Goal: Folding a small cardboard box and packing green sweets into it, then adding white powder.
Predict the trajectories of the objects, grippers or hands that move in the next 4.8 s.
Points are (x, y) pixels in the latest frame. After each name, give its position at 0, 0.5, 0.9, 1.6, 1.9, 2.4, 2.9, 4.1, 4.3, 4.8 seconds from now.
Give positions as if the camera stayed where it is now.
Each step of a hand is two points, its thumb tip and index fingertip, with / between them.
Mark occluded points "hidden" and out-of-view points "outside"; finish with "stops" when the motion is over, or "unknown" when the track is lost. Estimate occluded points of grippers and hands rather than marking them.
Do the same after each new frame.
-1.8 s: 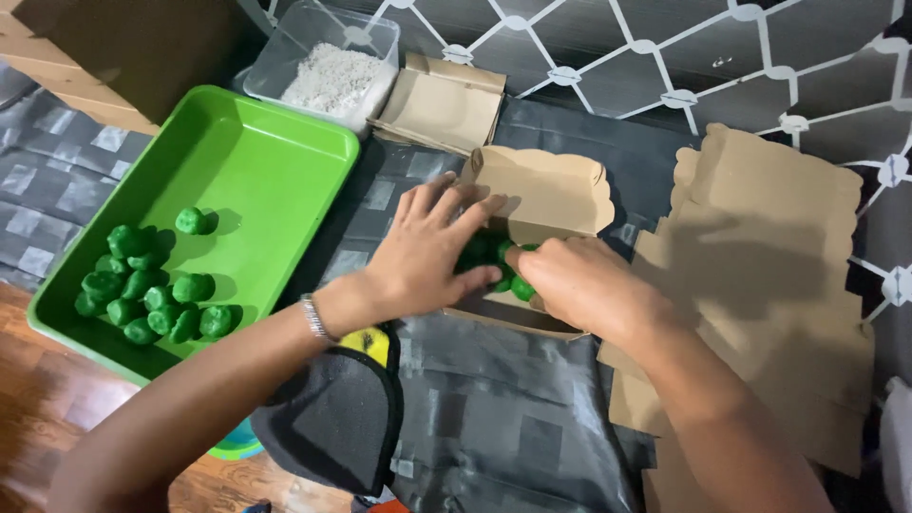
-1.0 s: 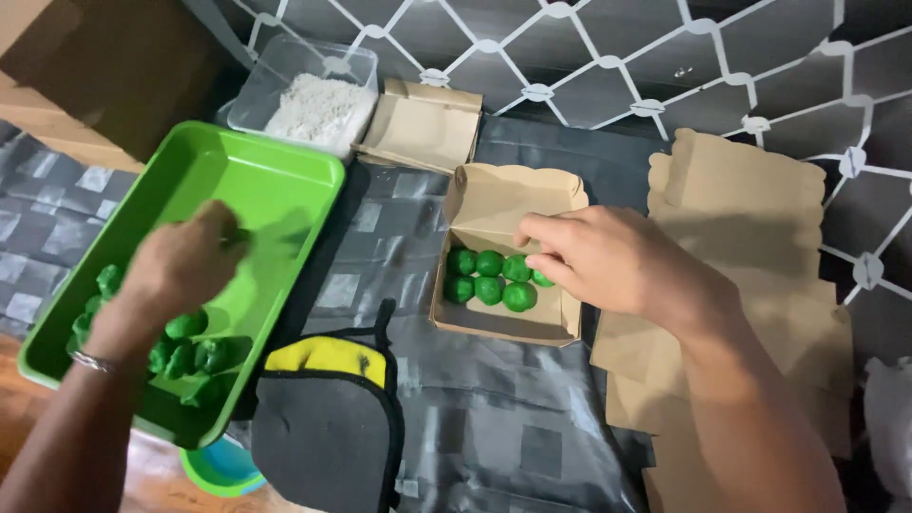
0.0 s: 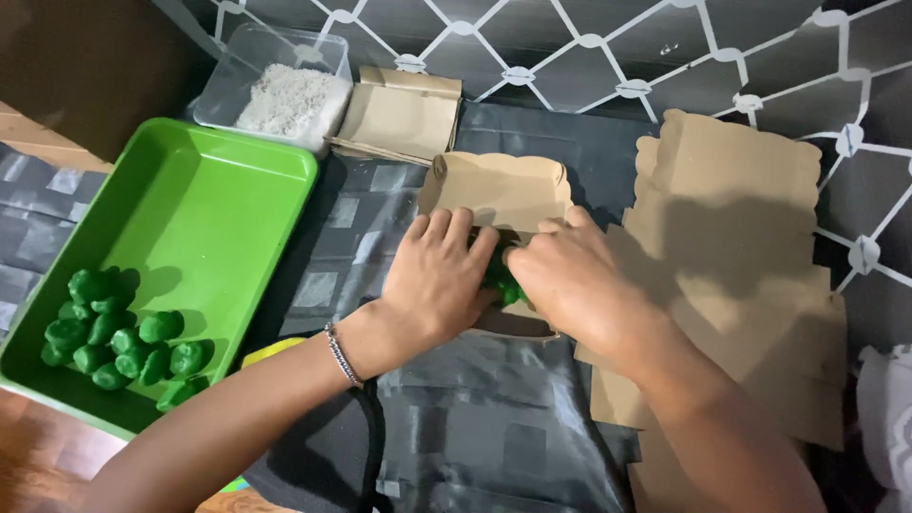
small brown cardboard box: (494, 249) (499, 245) (499, 246) (489, 259) (483, 257) (479, 254) (482, 244) stops
pinch of white powder: hidden hidden hidden hidden hidden hidden hidden (306, 96) (370, 152) (442, 298)
left hand: (486, 296)/(482, 239) (488, 295)/(482, 242) (486, 291)/(483, 245) (434, 338)/(429, 288) (432, 326)/(426, 280) (431, 321)/(427, 274) (432, 323)/(430, 268) (423, 301)/(395, 236) (407, 290)/(383, 248) (390, 274)/(376, 245)
right hand: (534, 300)/(533, 280) (551, 296)/(545, 289) (554, 281)/(555, 292) (372, 169)/(360, 156) (308, 147)/(310, 123) (349, 85)/(328, 89) (315, 137)/(294, 130) (299, 104)/(296, 91) (370, 162)/(360, 146) (439, 297)/(432, 297)

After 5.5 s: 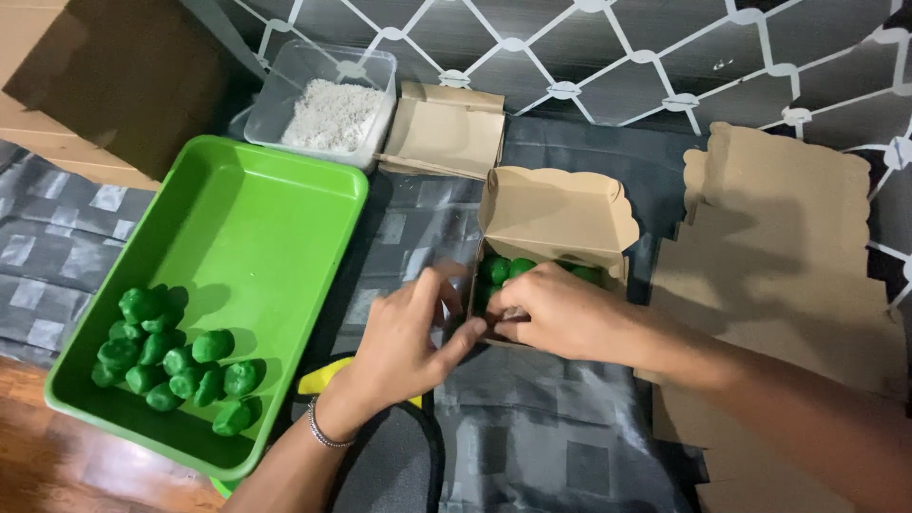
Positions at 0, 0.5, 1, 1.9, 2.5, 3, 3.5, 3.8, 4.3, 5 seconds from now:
pinch of white powder: hidden hidden hidden hidden hidden hidden (328, 146) (332, 143) (406, 129) (532, 342)
left hand: (477, 326)/(462, 276) (472, 314)/(461, 276) (485, 319)/(471, 273) (495, 331)/(482, 277) (497, 331)/(482, 283) (497, 334)/(478, 284) (496, 334)/(479, 286) (496, 335)/(475, 286) (497, 336)/(475, 284) (502, 350)/(478, 284)
right hand: (495, 329)/(487, 330) (508, 312)/(507, 335) (510, 317)/(514, 336) (446, 195)/(442, 208) (339, 142)/(293, 160) (332, 136)/(326, 143) (344, 127)/(351, 154) (343, 134)/(336, 146) (410, 142)/(398, 116) (550, 334)/(568, 353)

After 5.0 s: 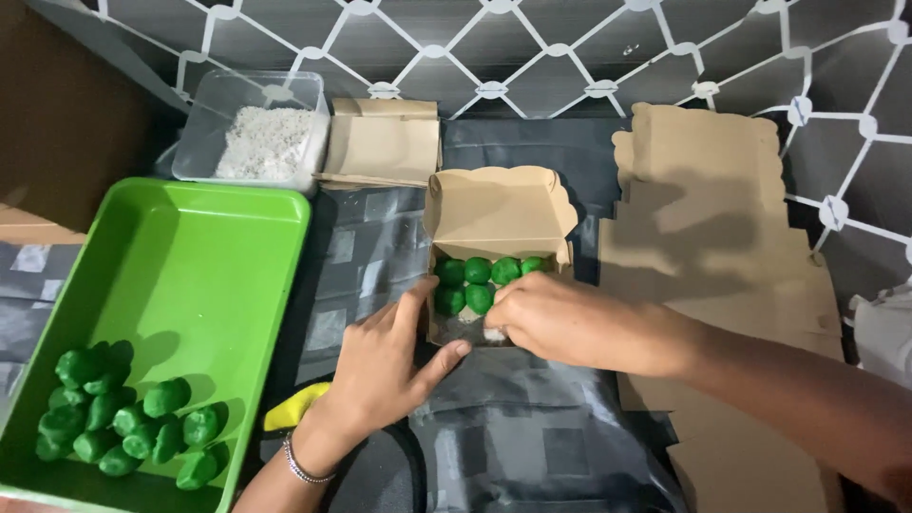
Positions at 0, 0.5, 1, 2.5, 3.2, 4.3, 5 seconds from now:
pinch of white powder: (493, 333) (518, 328) hidden hidden hidden hidden hidden
pinch of white powder: hidden hidden hidden hidden (271, 161) (540, 326) hidden
right hand: (509, 323)/(528, 338) (528, 327)/(543, 336) (509, 329)/(523, 331) (293, 175)/(272, 181) (275, 151)/(270, 159) (557, 320)/(569, 339) (526, 333)/(548, 331)

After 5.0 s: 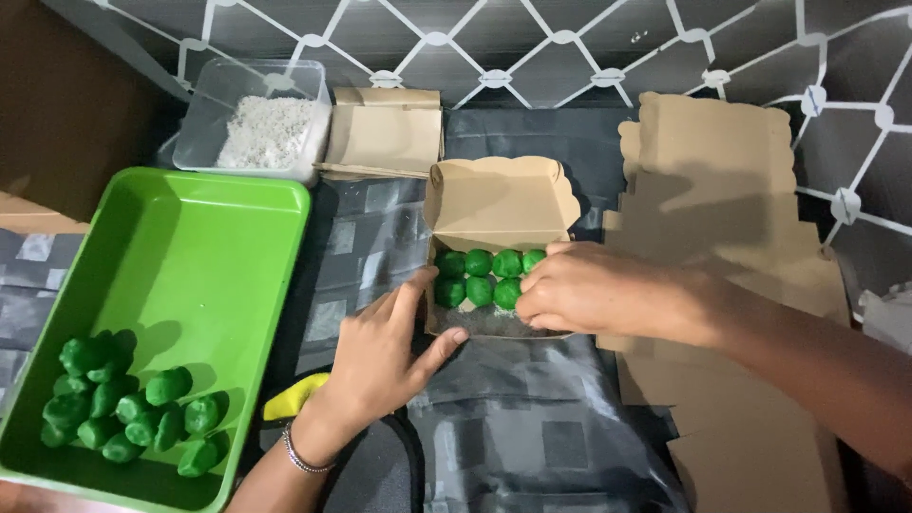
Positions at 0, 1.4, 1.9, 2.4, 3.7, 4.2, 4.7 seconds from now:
left hand: (460, 332)/(434, 270) (435, 341)/(414, 266) (380, 410)/(394, 296) (386, 408)/(397, 285) stops
right hand: (527, 323)/(549, 320) (525, 309)/(537, 312) (430, 429)/(443, 460) outside/(345, 510) outside/(305, 505) (373, 510)/(358, 506) (373, 500)/(318, 493)

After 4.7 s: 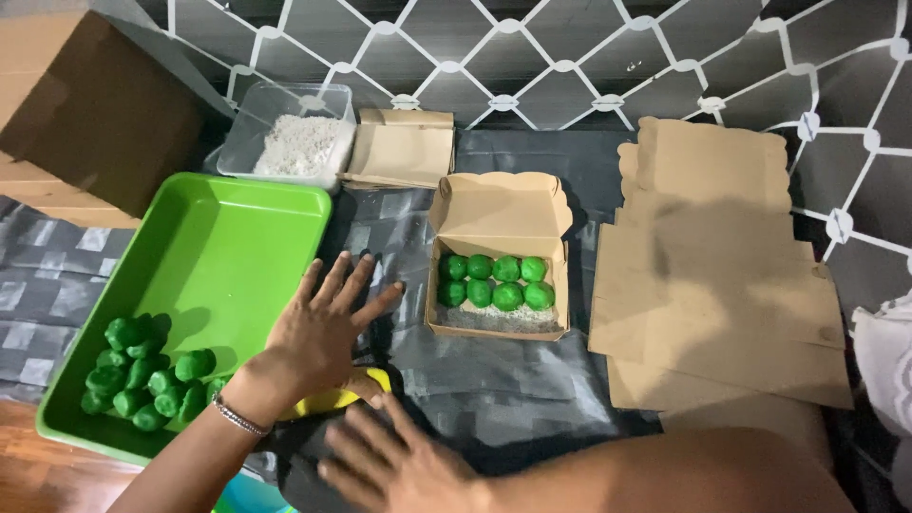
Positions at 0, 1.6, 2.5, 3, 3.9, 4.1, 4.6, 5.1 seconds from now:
left hand: (386, 401)/(399, 285) (378, 407)/(391, 286) (539, 268)/(543, 253) (510, 252)/(507, 248) (417, 228)/(423, 209) (415, 240)/(424, 218) (428, 317)/(440, 258) (435, 310)/(442, 257)
right hand: (368, 489)/(317, 475) outside (564, 243)/(563, 240) (562, 230)/(570, 224) (577, 219)/(568, 193) (577, 243)/(554, 220) (565, 268)/(542, 261) (561, 297)/(537, 273)

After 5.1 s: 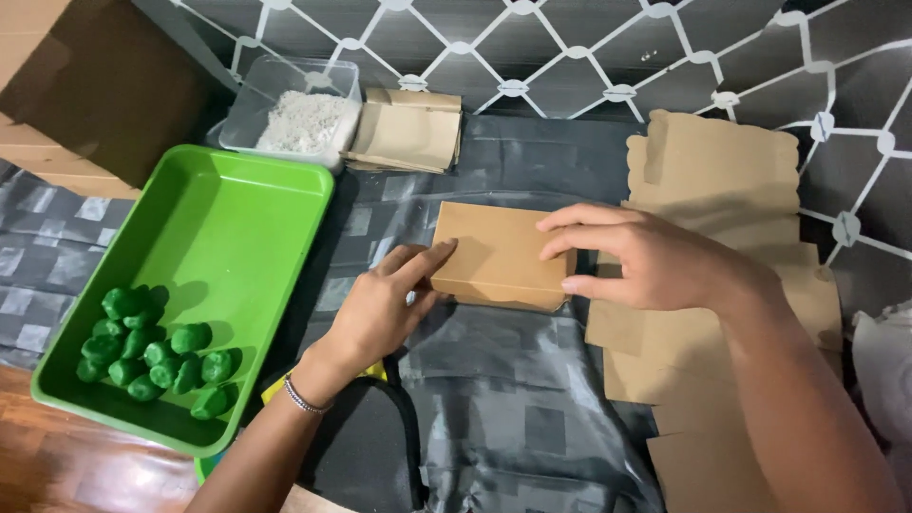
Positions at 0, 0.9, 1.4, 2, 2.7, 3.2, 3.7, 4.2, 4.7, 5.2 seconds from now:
left hand: (439, 296)/(450, 242) (451, 300)/(446, 240) (456, 292)/(456, 242) (468, 288)/(481, 239) (522, 315)/(505, 233) (525, 362)/(503, 257) (448, 265)/(424, 194) (443, 264)/(431, 233) (449, 274)/(442, 252) (432, 291)/(424, 257)
right hand: (569, 288)/(546, 264) (572, 299)/(558, 254) (579, 309)/(556, 258) (582, 305)/(553, 251) (528, 252)/(526, 192) (533, 252)/(522, 202) (553, 257)/(560, 198) (568, 251)/(561, 204) (548, 256)/(551, 225) (538, 231)/(528, 195)

